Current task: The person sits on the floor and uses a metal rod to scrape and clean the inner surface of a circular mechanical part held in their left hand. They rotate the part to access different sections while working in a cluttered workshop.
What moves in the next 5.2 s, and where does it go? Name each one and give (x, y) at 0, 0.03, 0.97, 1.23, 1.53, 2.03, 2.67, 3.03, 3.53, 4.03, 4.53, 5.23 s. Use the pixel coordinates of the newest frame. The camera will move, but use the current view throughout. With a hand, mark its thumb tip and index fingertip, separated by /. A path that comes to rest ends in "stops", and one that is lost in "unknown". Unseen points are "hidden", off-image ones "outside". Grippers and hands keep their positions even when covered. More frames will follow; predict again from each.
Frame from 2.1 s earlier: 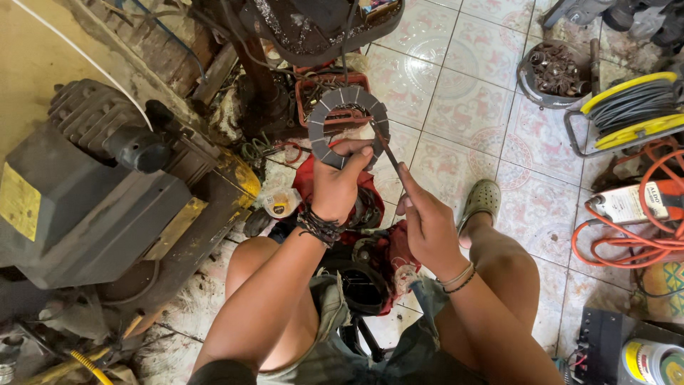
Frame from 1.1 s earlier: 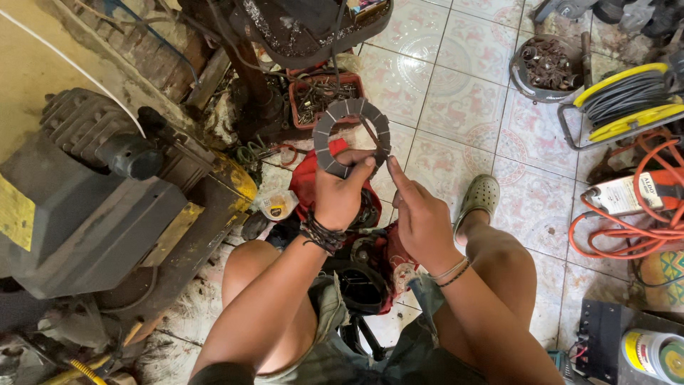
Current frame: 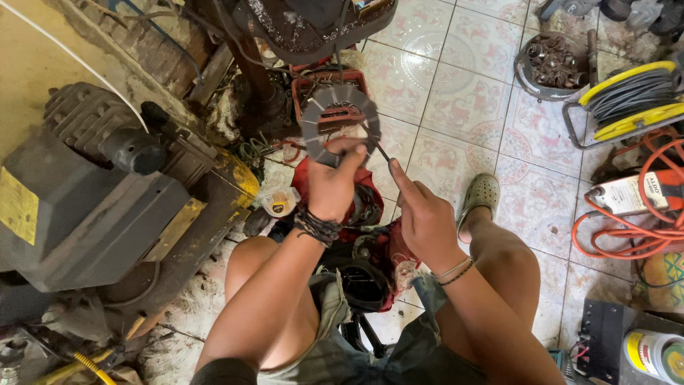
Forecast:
dark segmented clutch plate ring: (341, 126) (346, 129) (353, 132) (347, 129) (335, 123) (340, 126) (332, 123) (333, 122) (342, 127) (348, 130) (324, 116) (357, 127)
thin metal hacksaw blade: (386, 157) (386, 155) (386, 149) (386, 155) (386, 159) (385, 156) (384, 159) (385, 160) (385, 155) (386, 152) (398, 156) (399, 152)
left hand: (366, 149)/(367, 145) (371, 151)/(372, 147) (373, 152)/(374, 148) (371, 151)/(371, 148) (354, 143)/(358, 142) (365, 146)/(366, 146) (358, 144)/(360, 143) (355, 141)/(358, 142) (367, 148)/(367, 148) (369, 150)/(372, 147) (344, 139)/(349, 137) (373, 151)/(375, 144)
right hand: (411, 198)/(393, 164) (412, 197)/(393, 163) (409, 193)/(392, 159) (411, 196)/(393, 161) (410, 200)/(391, 167) (408, 198)/(390, 163) (407, 200)/(390, 166) (409, 200)/(390, 166) (410, 197)/(391, 164) (410, 195)/(391, 159) (419, 197)/(407, 160) (424, 191)/(406, 159)

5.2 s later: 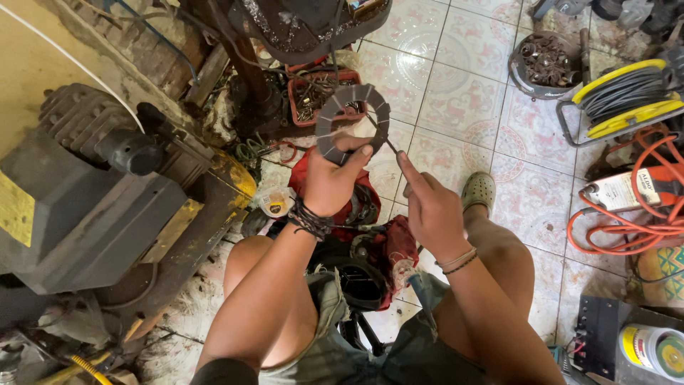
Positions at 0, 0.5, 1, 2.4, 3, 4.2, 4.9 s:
dark segmented clutch plate ring: (353, 125) (339, 120) (343, 123) (329, 121) (345, 128) (341, 126) (356, 133)
thin metal hacksaw blade: (394, 150) (390, 155) (385, 151) (382, 157) (379, 148) (384, 153) (386, 148)
left hand: (369, 149)/(371, 142) (357, 138)/(358, 137) (363, 141)/(364, 142) (350, 139)/(351, 143) (363, 146)/(366, 146) (364, 145)/(364, 146) (378, 153)/(377, 152)
right hand: (420, 188)/(402, 157) (414, 194)/(395, 161) (408, 192)/(387, 158) (408, 194)/(385, 162) (402, 188)/(383, 154) (410, 193)/(390, 159) (410, 190)/(391, 154)

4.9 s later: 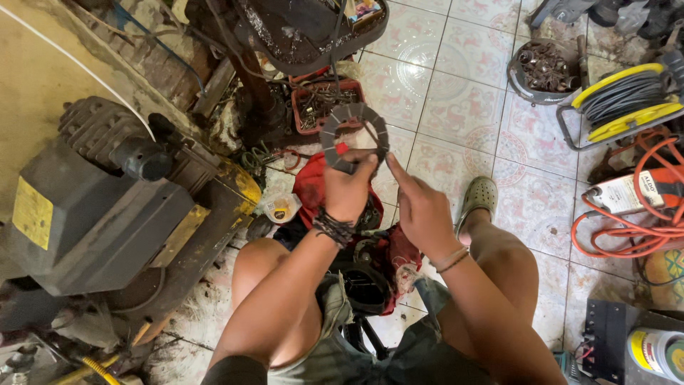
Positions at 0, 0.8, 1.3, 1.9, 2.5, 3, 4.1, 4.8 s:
dark segmented clutch plate ring: (355, 138) (354, 133) (344, 126) (331, 122) (342, 132) (328, 120) (355, 131) (345, 126)
left hand: (376, 156)/(375, 155) (360, 149)/(364, 146) (359, 145)/(363, 144) (349, 138)/(351, 139) (367, 149)/(366, 148) (352, 139)/(353, 138) (366, 150)/(372, 145) (363, 144)/(364, 140)
right hand: (408, 191)/(389, 156) (416, 191)/(393, 162) (420, 191)/(404, 159) (412, 198)/(392, 165) (409, 198)/(389, 165) (413, 197)/(392, 164) (419, 191)/(400, 164) (418, 192)/(400, 161)

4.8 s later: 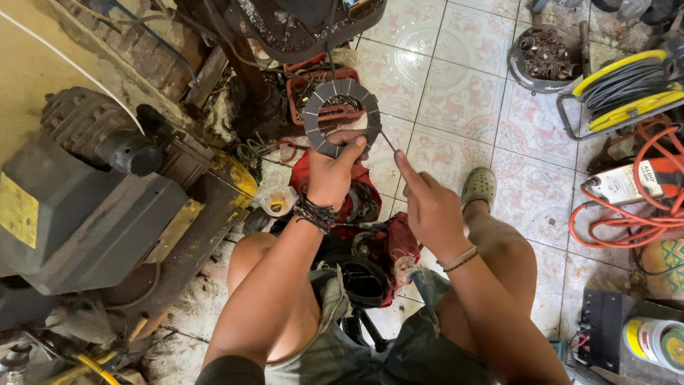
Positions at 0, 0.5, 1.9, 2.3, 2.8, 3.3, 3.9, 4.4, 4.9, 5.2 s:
dark segmented clutch plate ring: (342, 118) (338, 118) (298, 104) (321, 109) (324, 110) (325, 111) (333, 116) (332, 114) (343, 121) (333, 115)
left hand: (361, 137)/(362, 133) (360, 135)/(360, 132) (322, 124)/(321, 118) (343, 132)/(343, 122) (351, 138)/(348, 124) (351, 138)/(348, 124) (363, 144)/(358, 130) (360, 140)/(358, 129) (370, 147)/(367, 136) (363, 142)/(360, 132)
right hand: (416, 187)/(399, 155) (414, 190)/(394, 160) (425, 198)/(409, 161) (422, 199)/(405, 166) (420, 201)/(397, 169) (423, 200)/(397, 167) (419, 198)/(393, 163) stops

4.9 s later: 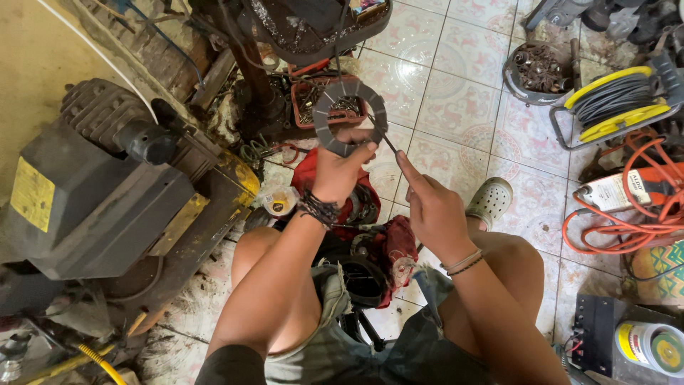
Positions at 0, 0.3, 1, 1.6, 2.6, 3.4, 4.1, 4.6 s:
dark segmented clutch plate ring: (349, 119) (341, 113) (331, 111) (331, 106) (363, 122) (407, 148) (421, 124) (401, 126)
thin metal hacksaw blade: (394, 150) (394, 151) (390, 153) (403, 150) (419, 146) (449, 161) (463, 146) (442, 142)
left hand: (375, 144)/(372, 134) (369, 139)/(365, 130) (359, 136)/(356, 125) (358, 134)/(352, 120) (378, 152)/(379, 142) (373, 130)/(380, 138) (376, 143)/(378, 140) (408, 168)/(406, 170)
right hand: (420, 192)/(399, 155) (420, 192)/(399, 156) (416, 194)/(393, 160) (424, 190)/(410, 157) (429, 176)/(426, 146) (440, 165)/(468, 135) (451, 151)/(485, 120) (432, 147)/(462, 117)

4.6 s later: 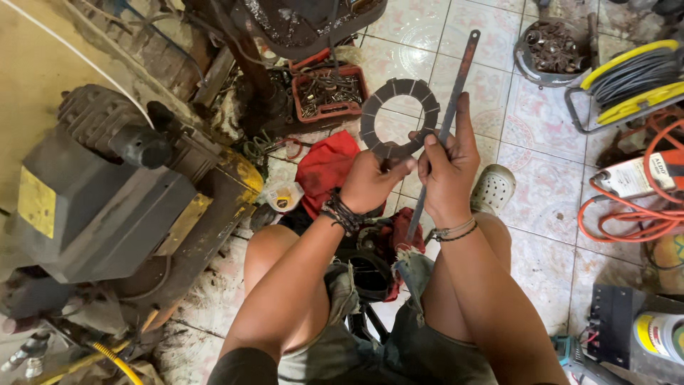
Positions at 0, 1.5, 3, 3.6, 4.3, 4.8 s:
dark segmented clutch plate ring: (400, 119) (392, 110) (392, 100) (380, 90) stops
thin metal hacksaw blade: (444, 134) (435, 131) (446, 130) (403, 134) (395, 134) (394, 137)
left hand: (409, 162)/(407, 164) (320, 119)/(341, 147) (385, 137)/(389, 139) (374, 125)/(380, 130) stops
right hand: (433, 139)/(464, 106) (424, 135)/(457, 103) (436, 140)/(467, 102) (425, 175)/(410, 142) (421, 173)/(403, 142) (421, 173)/(403, 142)

